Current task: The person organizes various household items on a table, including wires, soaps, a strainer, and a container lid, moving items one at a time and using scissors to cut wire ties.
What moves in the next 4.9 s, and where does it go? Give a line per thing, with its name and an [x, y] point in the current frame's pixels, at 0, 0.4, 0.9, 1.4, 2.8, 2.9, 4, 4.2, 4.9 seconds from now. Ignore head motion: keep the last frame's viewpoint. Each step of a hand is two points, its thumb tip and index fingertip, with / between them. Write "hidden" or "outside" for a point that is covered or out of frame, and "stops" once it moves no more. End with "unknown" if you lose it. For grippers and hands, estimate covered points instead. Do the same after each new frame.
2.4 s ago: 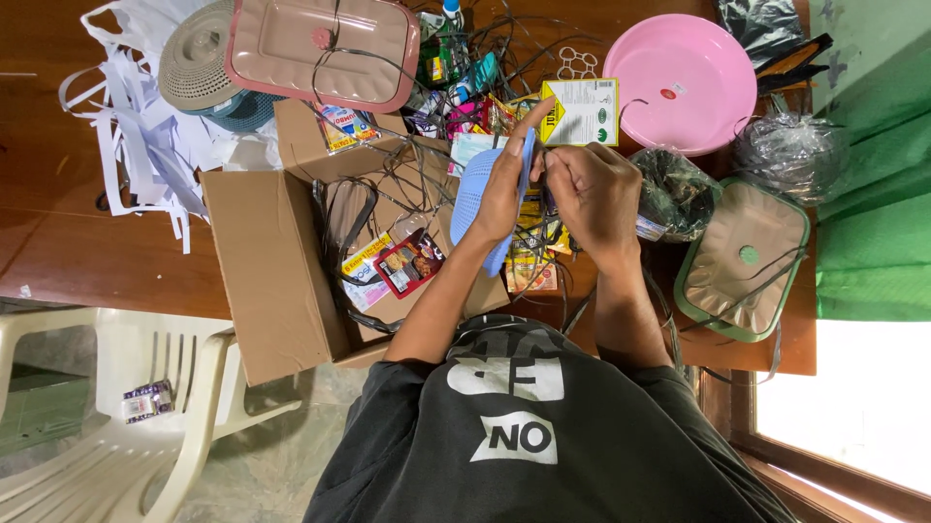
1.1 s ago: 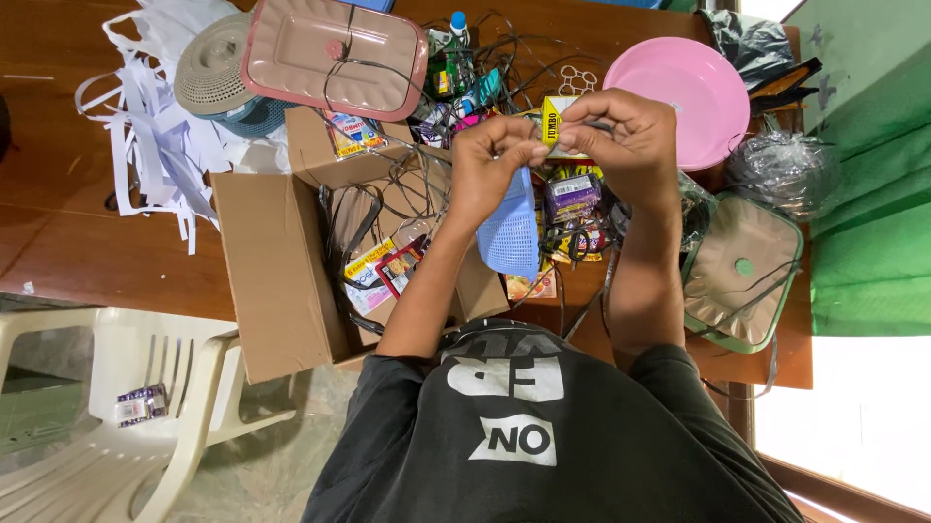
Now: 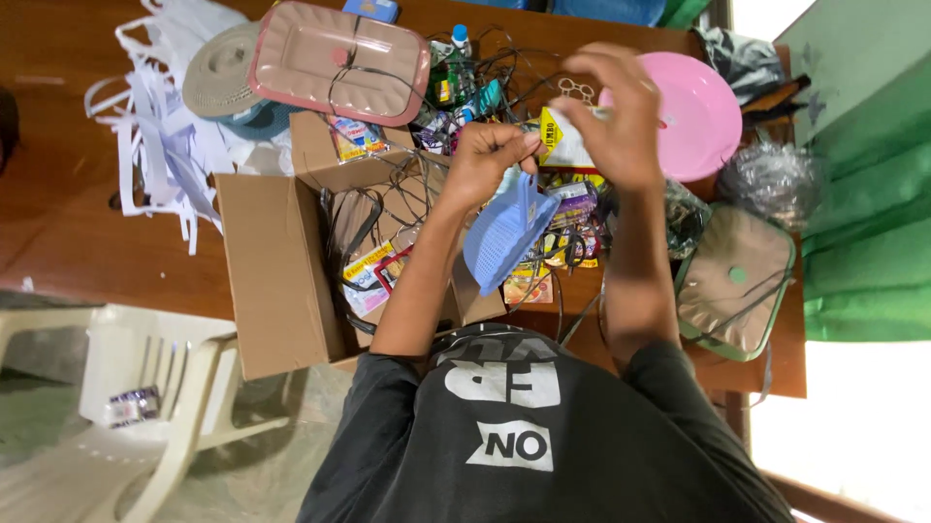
black plastic tie string: [535, 148] [541, 141] [535, 138] [543, 144] [540, 150] [539, 151] [539, 163] [550, 149] [547, 165]
left hand: [535, 139]/[542, 154] [536, 131]/[544, 156] [535, 143]/[538, 142] [538, 157]/[540, 149] [538, 155]/[537, 147] [533, 155]/[535, 148] [538, 136]/[530, 143] [542, 142]/[538, 146] [540, 167]/[542, 136]
right hand: [556, 102]/[567, 74] [546, 150]/[547, 132] [542, 155]/[543, 150] [544, 167]/[550, 154] [557, 154]/[555, 151] [561, 153]/[558, 154] [556, 164]/[560, 164] [550, 164]/[555, 161] [554, 154]/[555, 155]

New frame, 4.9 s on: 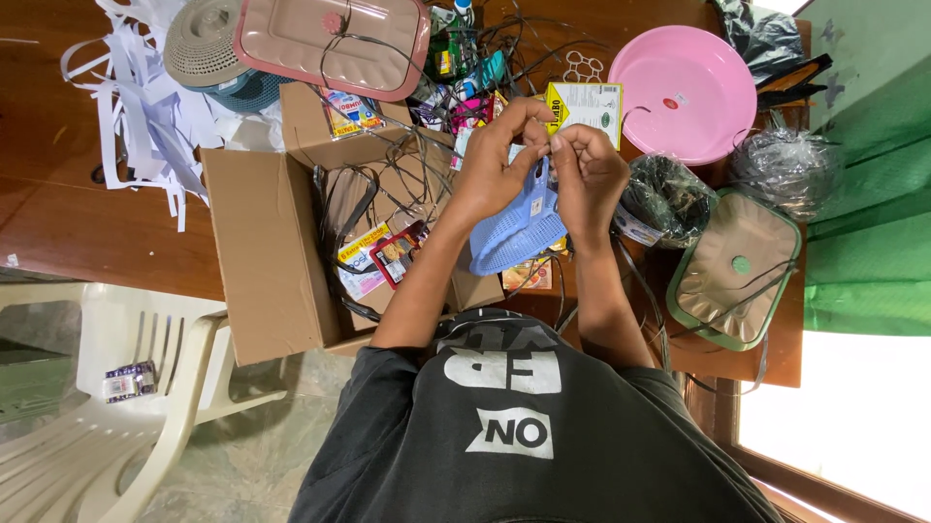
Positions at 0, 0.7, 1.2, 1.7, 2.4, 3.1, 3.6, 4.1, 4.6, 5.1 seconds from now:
blue plastic strainer: [516, 230] [518, 229] [517, 228] [521, 229] [528, 223] [524, 198] [527, 180] [522, 94] [476, 151] [435, 101]
black plastic tie string: [548, 148] [546, 148] [541, 143] [546, 142] [561, 142] [542, 67] hidden hidden hidden [646, 154]
left hand: [541, 150]/[545, 117] [536, 146]/[539, 117] [535, 134]/[536, 120] [537, 146]/[531, 139] [525, 152]/[522, 159] [508, 124]/[512, 131] [469, 77]/[482, 82] [489, 144]/[461, 94] [413, 152]/[417, 128] [341, 115]/[349, 97]
right hand: [556, 136]/[557, 137] [553, 144]/[549, 140] [553, 146]/[545, 148] [555, 136]/[545, 144] [588, 128]/[588, 119] [611, 78]/[601, 71] [580, 141]/[580, 136] [576, 129]/[574, 106] [653, 120]/[640, 104] [629, 145]/[608, 165]

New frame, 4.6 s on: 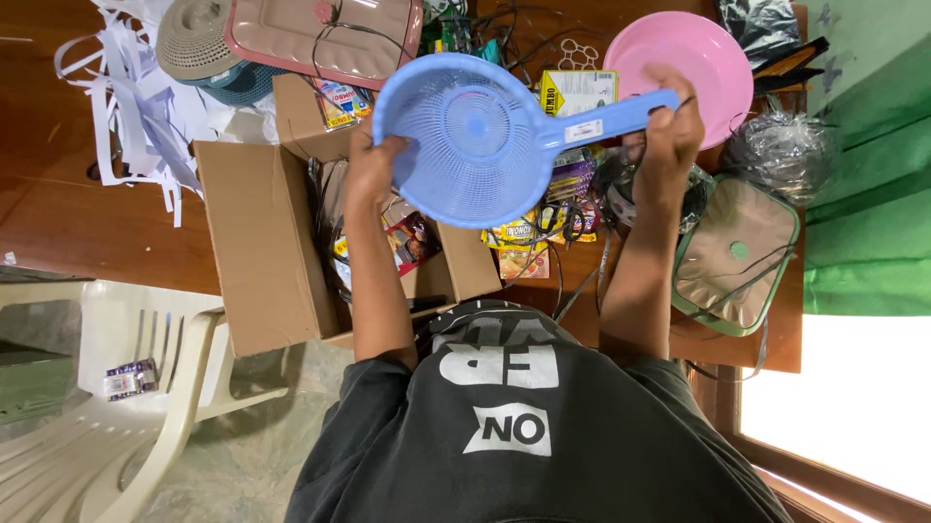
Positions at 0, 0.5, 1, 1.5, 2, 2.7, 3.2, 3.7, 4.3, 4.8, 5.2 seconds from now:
blue plastic strainer: [468, 139] [421, 90] [394, 79] [369, 94] [364, 96] [402, 69] [490, 44] [542, 46] [553, 55] [534, 85] [528, 93]
black plastic tie string: hidden [643, 141] [590, 160] [573, 202] [563, 231] [531, 253] [502, 253] [488, 263] [471, 265] [461, 265] [457, 259]
left hand: [404, 141]/[407, 116] [328, 105]/[336, 85] [472, 151]/[479, 120] [482, 134]/[500, 124] [466, 139]/[485, 133] [479, 129]/[496, 135] [507, 147]/[517, 109] [511, 159]/[523, 119] [502, 162]/[521, 135] [498, 173]/[520, 146] [491, 167]/[514, 144]
right hand: [650, 105]/[637, 88] [624, 132]/[603, 152] [618, 128]/[602, 144] [595, 152]/[575, 165] [572, 175]/[574, 201] [525, 208]/[512, 213] [500, 212]/[500, 216] [483, 224]/[482, 215] [466, 235]/[468, 213] [454, 242]/[456, 218] [448, 240]/[448, 208]

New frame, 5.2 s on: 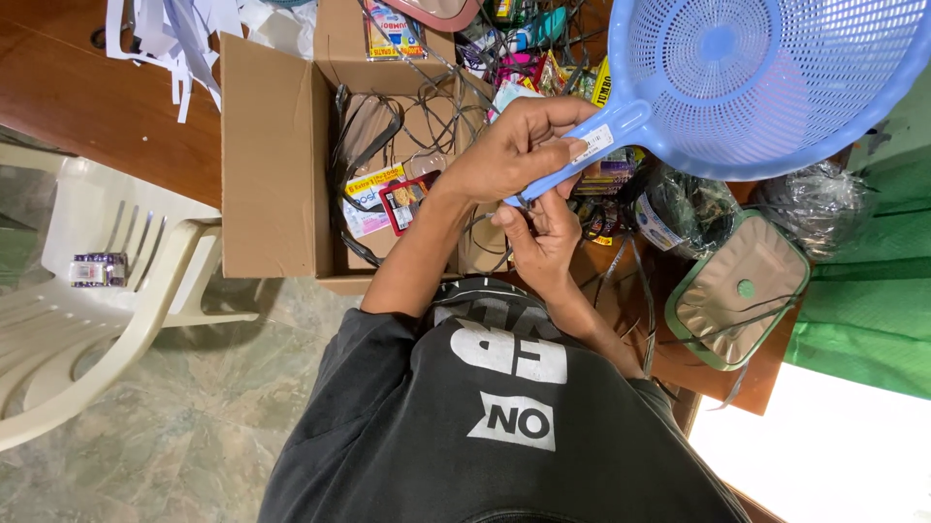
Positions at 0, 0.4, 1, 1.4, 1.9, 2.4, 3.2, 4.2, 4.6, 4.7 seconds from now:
blue plastic strainer: [749, 73] [724, 71] [720, 91] [720, 86] outside [304, 10] outside stops
purple Lux soap multipack: [605, 173] [605, 173] [605, 173] [605, 173] [605, 173] [605, 173] [605, 173] [616, 179] [663, 155] [655, 160]
black plastic tie string: [506, 232] [502, 232] [501, 226] [498, 223] [506, 156] [509, 139] [538, 185] hidden hidden hidden
left hand: [580, 147]/[612, 129] [571, 153]/[603, 122] [571, 163]/[610, 131] [569, 162]/[606, 122] [461, 39]/[455, 32] [394, 23]/[374, 9] [519, 115]/[524, 115] [569, 185]/[569, 173] [603, 185]/[594, 118] [617, 199]/[609, 115]
right hand: [504, 211]/[512, 177] [500, 204]/[507, 175] [494, 203]/[507, 169] [490, 200]/[504, 164] [541, 185]/[537, 192] [578, 186]/[577, 184] [582, 223]/[579, 209] [621, 195]/[632, 150] [653, 178]/[687, 151] [647, 186]/[681, 154]

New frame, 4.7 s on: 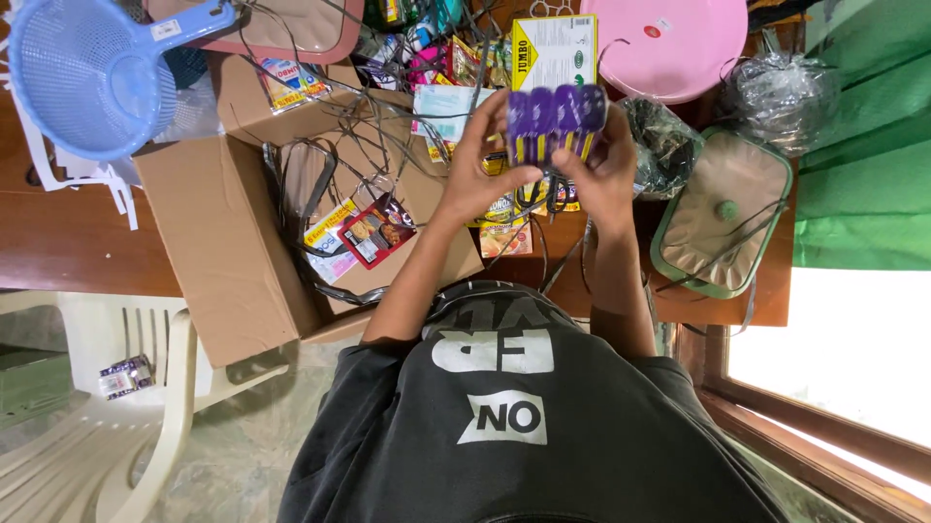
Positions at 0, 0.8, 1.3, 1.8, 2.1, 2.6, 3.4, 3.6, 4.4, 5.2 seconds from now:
purple Lux soap multipack: [556, 123] [519, 145] [501, 143] [484, 146] [489, 153] [452, 145] [429, 142] [429, 141] [470, 150] [480, 163]
black-handled scissors: [532, 193] [532, 193] [532, 193] [532, 193] [532, 193] [532, 193] [532, 193] [532, 193] [662, 148] [507, 213]
left hand: [538, 171]/[502, 93] [511, 159]/[491, 114] [462, 135]/[494, 128] [469, 160]/[467, 137] [486, 169]/[449, 128] [445, 161]/[426, 124] [417, 152]/[414, 140] [420, 152]/[417, 142] [458, 166]/[468, 143] [482, 175]/[470, 139]
right hand: [558, 151]/[584, 106] [537, 168]/[551, 114] [521, 172]/[534, 121] [508, 179]/[520, 127] [507, 189]/[518, 131] [487, 202]/[504, 138] [573, 202]/[573, 196] [559, 194]/[568, 202] [700, 164]/[702, 158] [500, 218]/[513, 185]

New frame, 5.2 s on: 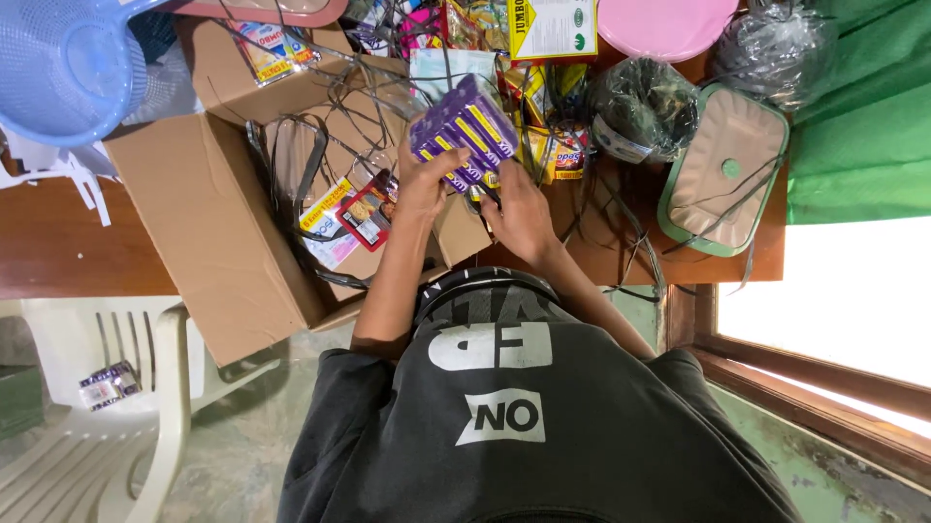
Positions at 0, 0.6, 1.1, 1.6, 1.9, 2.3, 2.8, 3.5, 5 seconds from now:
purple Lux soap multipack: [463, 137] [394, 99] [414, 105] [425, 110] [458, 115] [435, 110] [435, 116] [434, 113] [461, 116]
black-handled scissors: [495, 189] [517, 228] [499, 221] [504, 225] [506, 227] [506, 224] [504, 223] [498, 218] [500, 209]
left hand: [464, 152]/[449, 113] [396, 114]/[370, 89] [414, 120]/[388, 93] [435, 134]/[402, 93] [474, 150]/[434, 100] [428, 124]/[406, 96] [386, 103]/[409, 102] [387, 95]/[420, 94] [421, 93]/[441, 94]
right hand: [487, 196]/[499, 159] [517, 243]/[518, 192] [500, 240]/[502, 187] [506, 239]/[498, 194] [502, 229]/[488, 191] [501, 228]/[489, 194] [497, 228]/[495, 185] [495, 231]/[494, 193] [494, 216]/[496, 179]

